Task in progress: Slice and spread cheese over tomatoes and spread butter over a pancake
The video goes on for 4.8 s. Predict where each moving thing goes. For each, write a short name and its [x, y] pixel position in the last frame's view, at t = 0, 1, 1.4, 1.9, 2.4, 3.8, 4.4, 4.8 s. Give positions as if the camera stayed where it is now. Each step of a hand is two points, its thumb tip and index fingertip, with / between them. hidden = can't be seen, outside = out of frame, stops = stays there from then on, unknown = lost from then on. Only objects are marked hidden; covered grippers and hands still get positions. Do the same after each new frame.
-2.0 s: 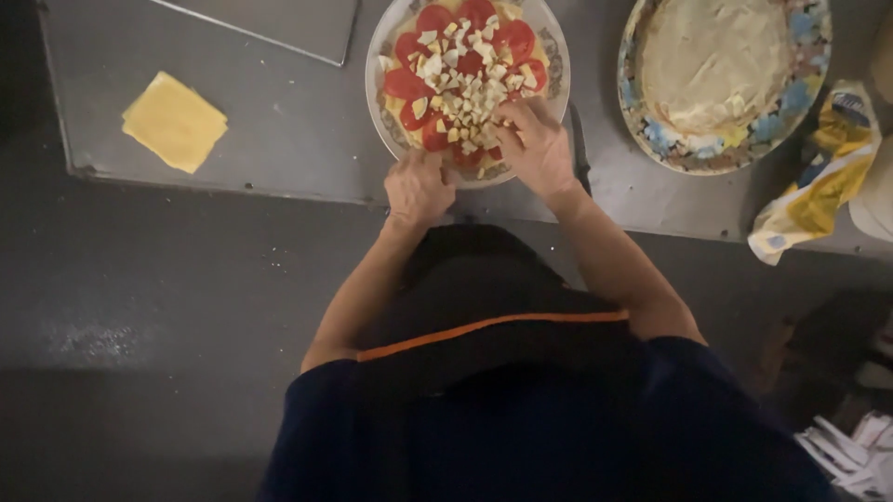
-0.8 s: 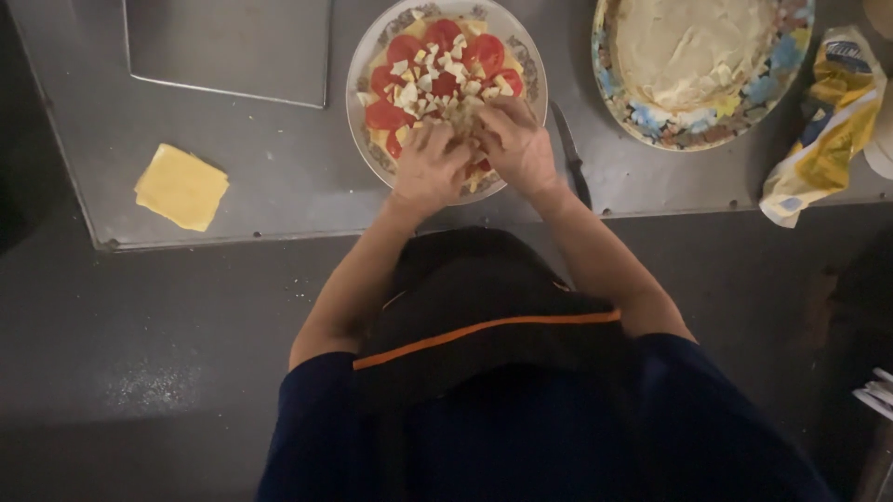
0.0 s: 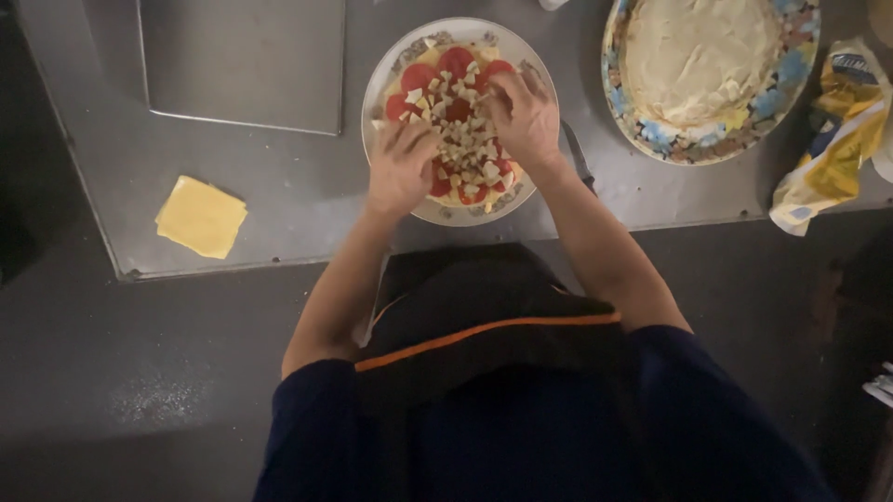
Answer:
left hand: [419, 148]/[436, 143] [413, 141]/[415, 138] [394, 142]/[393, 141] [401, 145]/[404, 151] [404, 145]/[403, 144] [396, 163]/[395, 166] [376, 150]/[380, 150] [375, 117]/[374, 119]
right hand: [501, 91]/[495, 87] [493, 163]/[496, 157] [537, 130]/[540, 122] [535, 126]/[536, 115] [530, 133]/[527, 126] [500, 132]/[498, 124] [489, 136]/[485, 129] [489, 142]/[489, 133]

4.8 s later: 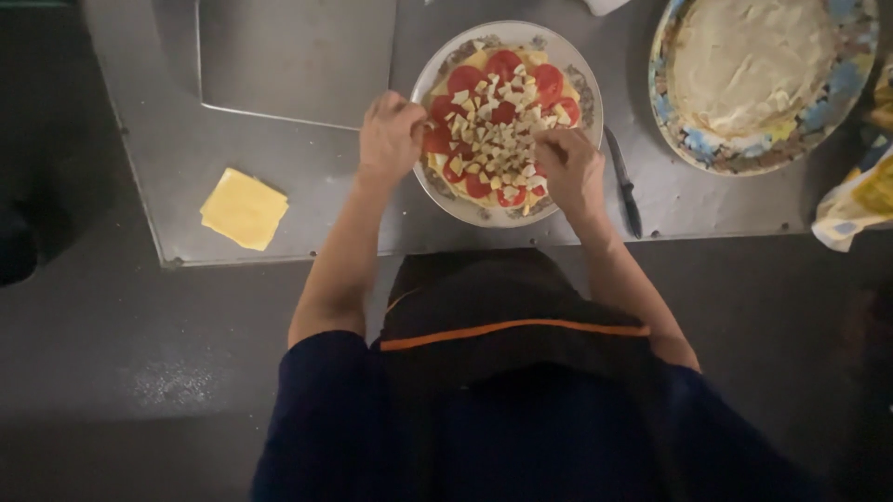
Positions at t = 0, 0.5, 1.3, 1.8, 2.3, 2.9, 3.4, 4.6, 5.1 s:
chopped white and yellow cheese pieces: [498, 131] [498, 131] [498, 131] [493, 140] [507, 123] [503, 120] [528, 135] [506, 134] [506, 134]
left hand: [419, 119]/[418, 121] [429, 122]/[427, 118] [429, 117]/[429, 111] [455, 115]/[462, 112] [515, 172]/[516, 162] [546, 185]/[533, 172] [517, 122]/[519, 120] [512, 215]/[508, 221] [526, 220]/[522, 221]
right hand: [535, 147]/[536, 138] [540, 144]/[538, 134] [553, 137]/[550, 126] [499, 78]/[482, 76] [555, 176]/[562, 164] [541, 186]/[557, 171] [551, 183]/[558, 174] [564, 125]/[564, 131] [534, 218]/[531, 207]

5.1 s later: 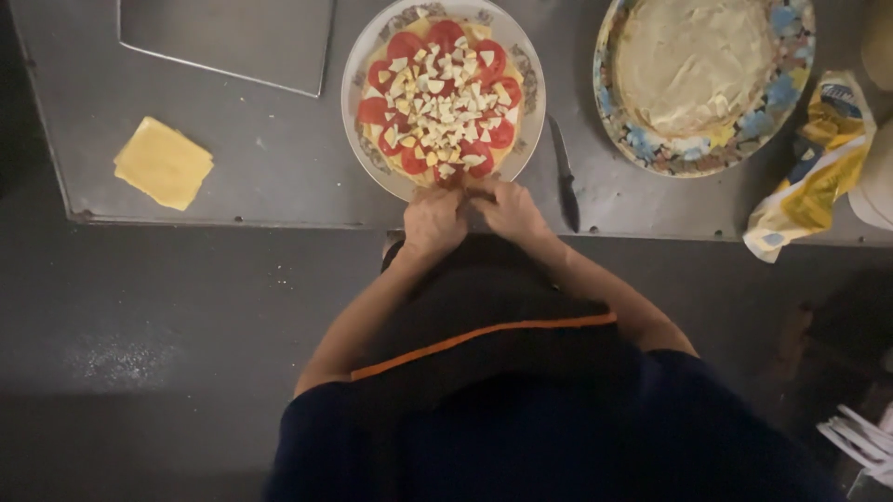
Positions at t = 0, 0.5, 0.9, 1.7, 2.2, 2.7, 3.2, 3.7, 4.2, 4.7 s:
chopped white and yellow cheese pieces: [441, 107] [441, 107] [446, 105] [435, 84] [444, 91] [459, 108] [465, 112] [467, 125] [442, 102] [442, 102]
left hand: [462, 203]/[458, 204] [464, 170]/[468, 165] [437, 112]/[438, 98] [423, 152]/[431, 141] [436, 137]/[439, 123] [440, 105]/[454, 97] [461, 100]/[466, 86] [471, 93]/[481, 84] [367, 76]/[386, 73] [393, 152]/[406, 145]
right hand: [468, 200]/[468, 189] [464, 156]/[466, 154] [461, 47]/[459, 54] [446, 111]/[451, 101] [460, 94]/[463, 98] [514, 77]/[504, 54] [517, 83]/[503, 72] [511, 79]/[502, 70] [506, 88]/[496, 81] [479, 142]/[474, 130]

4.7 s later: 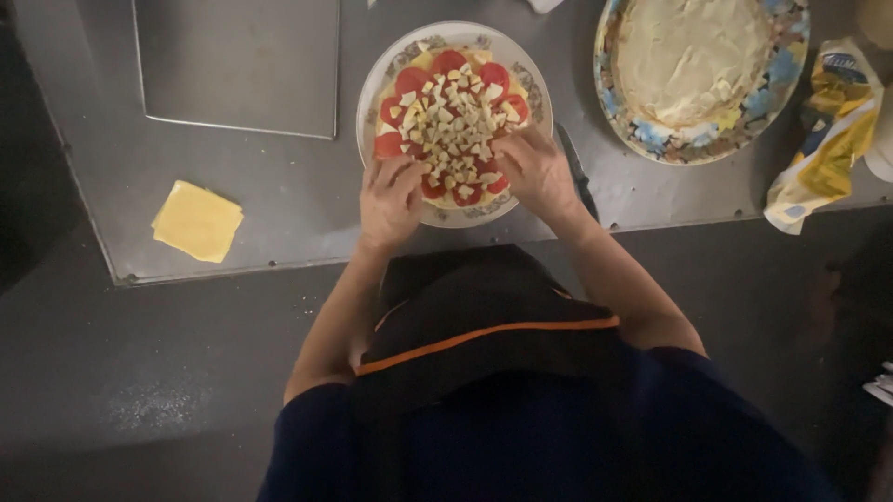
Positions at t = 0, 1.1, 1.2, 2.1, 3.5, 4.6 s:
buttered pancake: [691, 53] [691, 53] [691, 53] [704, 49] [697, 45] [733, 63]
left hand: [414, 180]/[427, 171] [625, 84]/[635, 76] [654, 47]/[663, 29] outside outside [661, 70]/[646, 85]
right hand: [495, 158]/[489, 148] [746, 110]/[745, 102] [789, 72]/[784, 56] outside outside [832, 47]/[829, 41]

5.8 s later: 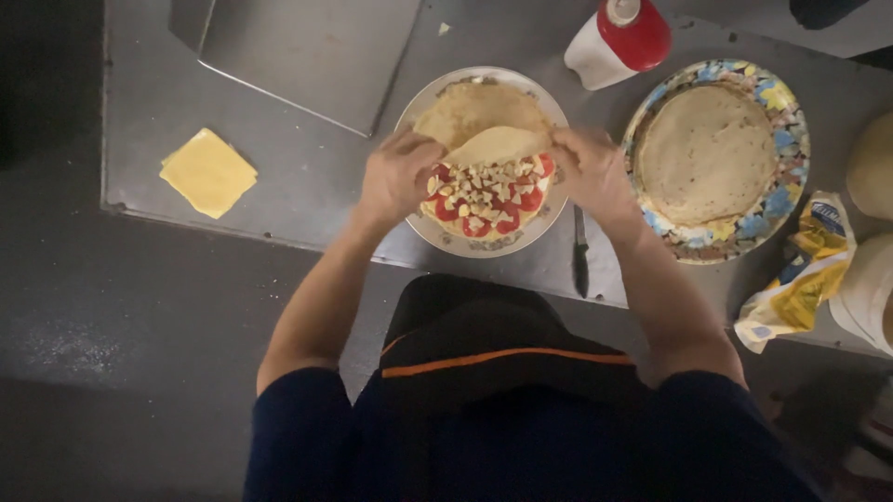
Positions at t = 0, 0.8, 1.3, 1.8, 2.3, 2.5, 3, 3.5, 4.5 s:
buttered pancake: [486, 123] [484, 158] [483, 162] stops
left hand: [429, 159]/[440, 160] [446, 209]/[453, 213] [448, 217]/[452, 223] [443, 221]/[453, 221] [415, 178]/[414, 156] [411, 178]/[416, 156] [452, 175]/[438, 136] [508, 189]/[479, 136] [536, 199]/[534, 138]
right hand: [552, 144]/[552, 143] [544, 201]/[537, 203] [537, 212]/[535, 213] [532, 218]/[534, 215] [444, 209]/[460, 140] [443, 213]/[453, 138] [447, 212]/[473, 125] [467, 191]/[477, 132] [611, 247]/[619, 228]

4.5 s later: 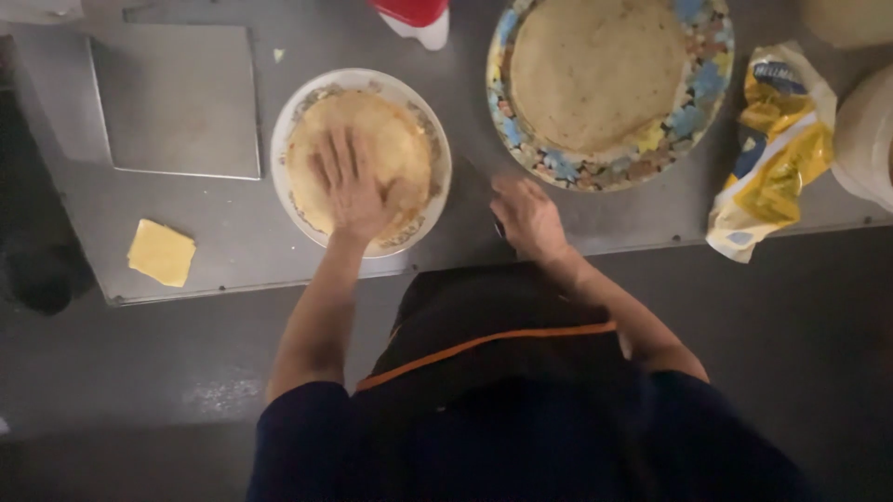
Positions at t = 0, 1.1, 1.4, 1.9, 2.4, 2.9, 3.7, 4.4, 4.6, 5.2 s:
left hand: [403, 182]/[359, 130] [359, 199]/[300, 174] [321, 209]/[268, 188] [230, 239]/[246, 213] [246, 225]/[246, 207] [303, 197]/[261, 174] [306, 203]/[261, 179] [340, 225]/[310, 195] [382, 205]/[332, 151] [450, 174]/[423, 158]
right hand: [495, 204]/[496, 182] [332, 168]/[318, 124] [304, 170]/[287, 118] [300, 208]/[278, 154] [314, 193]/[302, 130] [327, 197]/[337, 129] [314, 186]/[310, 119] [464, 211]/[484, 192] [487, 224]/[504, 204] [755, 152]/[795, 130]

